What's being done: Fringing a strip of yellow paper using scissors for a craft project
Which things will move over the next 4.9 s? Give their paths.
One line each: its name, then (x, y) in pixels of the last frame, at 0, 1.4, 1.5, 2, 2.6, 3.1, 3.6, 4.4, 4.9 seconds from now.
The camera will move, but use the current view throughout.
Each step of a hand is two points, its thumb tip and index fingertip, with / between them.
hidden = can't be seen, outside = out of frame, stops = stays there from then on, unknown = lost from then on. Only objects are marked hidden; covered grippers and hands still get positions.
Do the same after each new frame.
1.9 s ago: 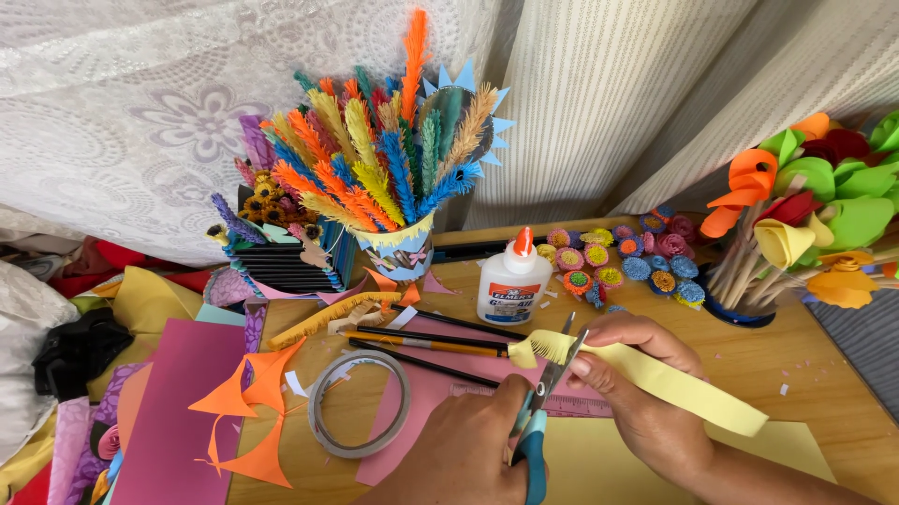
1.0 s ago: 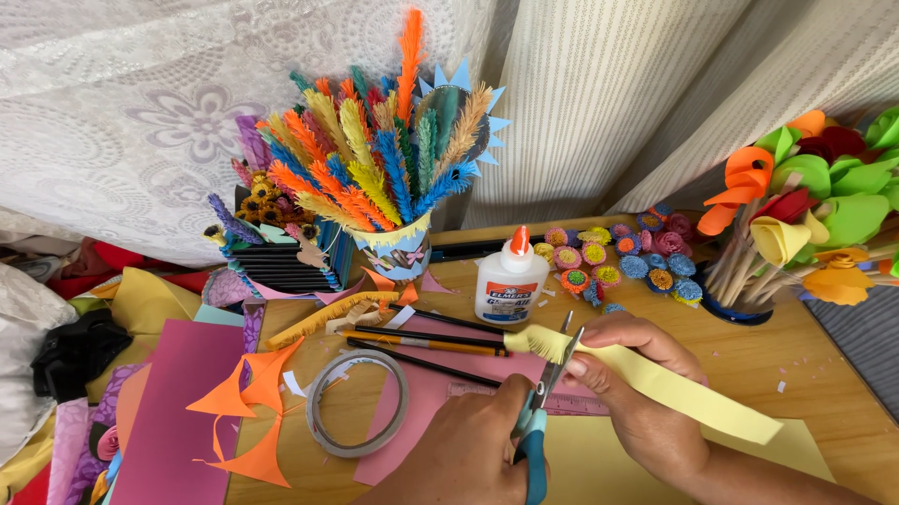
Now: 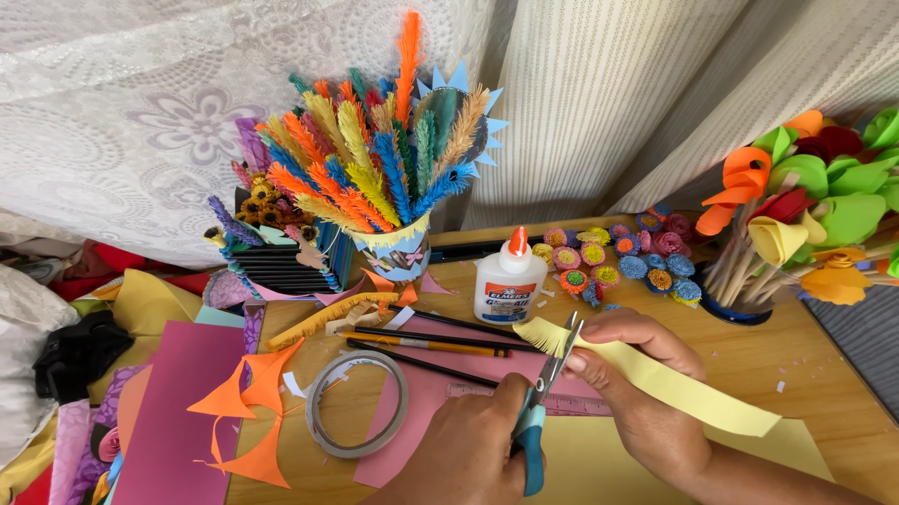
left hand: (515, 453)/(516, 421) (526, 462)/(518, 427) (522, 459)/(519, 429) (512, 456)/(515, 423) (532, 461)/(523, 428) (526, 460)/(518, 429) (529, 463)/(519, 433) (530, 463)/(517, 430) (518, 457)/(515, 426)

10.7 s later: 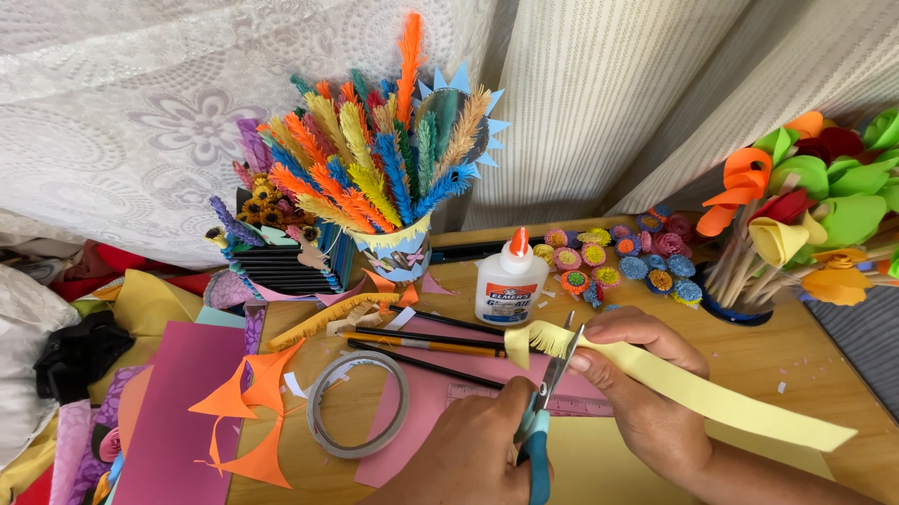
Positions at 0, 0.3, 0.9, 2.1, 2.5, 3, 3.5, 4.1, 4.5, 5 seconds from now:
yellow paper strip: (673, 382) (674, 383) (674, 382) (659, 366) (655, 365) stops
left hand: (534, 462)/(524, 427) (528, 462)/(523, 420) (532, 461)/(525, 428) (515, 462)/(517, 416) (513, 460)/(513, 419) (520, 462)/(517, 421) (501, 462)/(510, 411) (503, 463)/(513, 407) (503, 463)/(509, 420) (500, 463)/(511, 420)

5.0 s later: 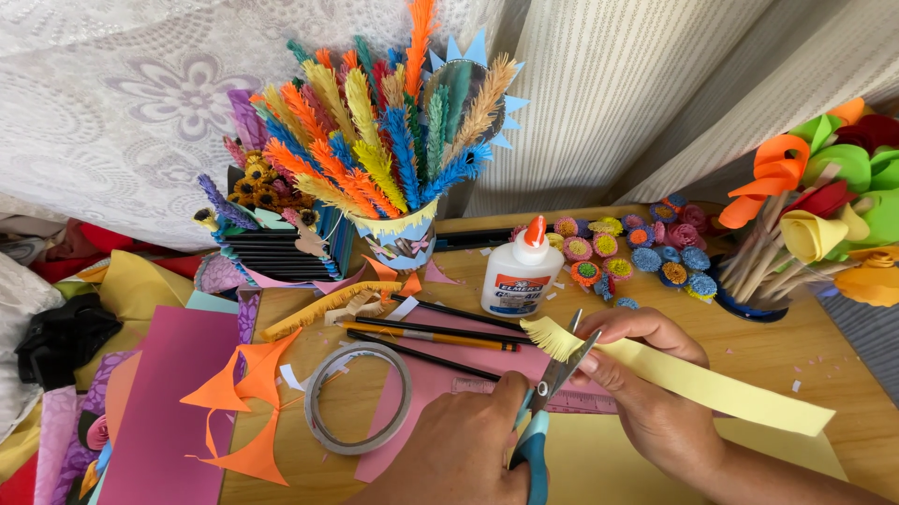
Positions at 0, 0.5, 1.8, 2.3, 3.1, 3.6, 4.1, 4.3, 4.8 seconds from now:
left hand: (507, 463)/(517, 417) (513, 454)/(514, 418) (509, 463)/(519, 413) (523, 462)/(516, 419) (507, 457)/(515, 422) (515, 461)/(516, 429) (509, 459)/(514, 421) (526, 464)/(520, 429) (514, 458)/(516, 428)
right hand: (586, 363)/(599, 342) (585, 358)/(600, 338) (602, 344)/(604, 324) (591, 357)/(600, 333) stops

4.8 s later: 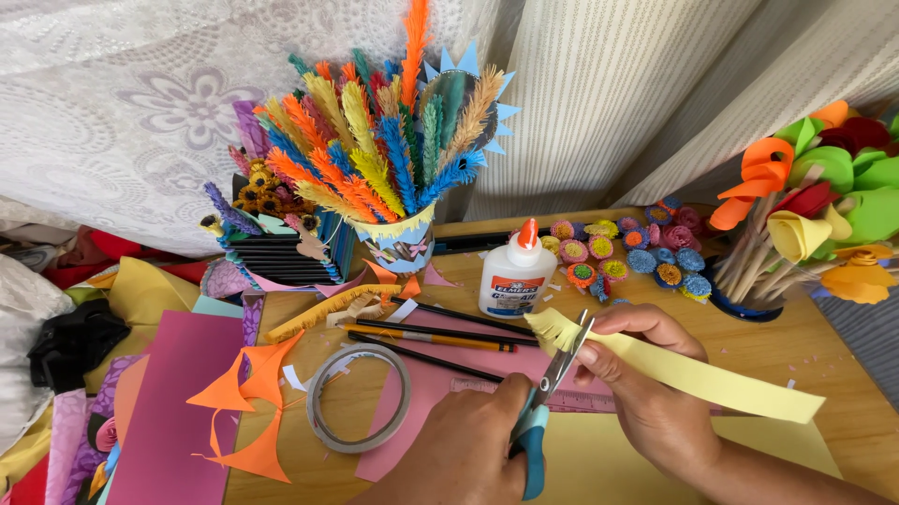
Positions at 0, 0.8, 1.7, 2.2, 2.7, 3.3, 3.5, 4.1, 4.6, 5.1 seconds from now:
left hand: (511, 455)/(513, 425) (511, 453)/(516, 420) (520, 456)/(519, 425) (523, 455)/(518, 427) (508, 443)/(514, 405) (513, 446)/(514, 421) (520, 456)/(519, 424) (509, 444)/(514, 412) (519, 452)/(524, 418) (525, 452)/(524, 424)

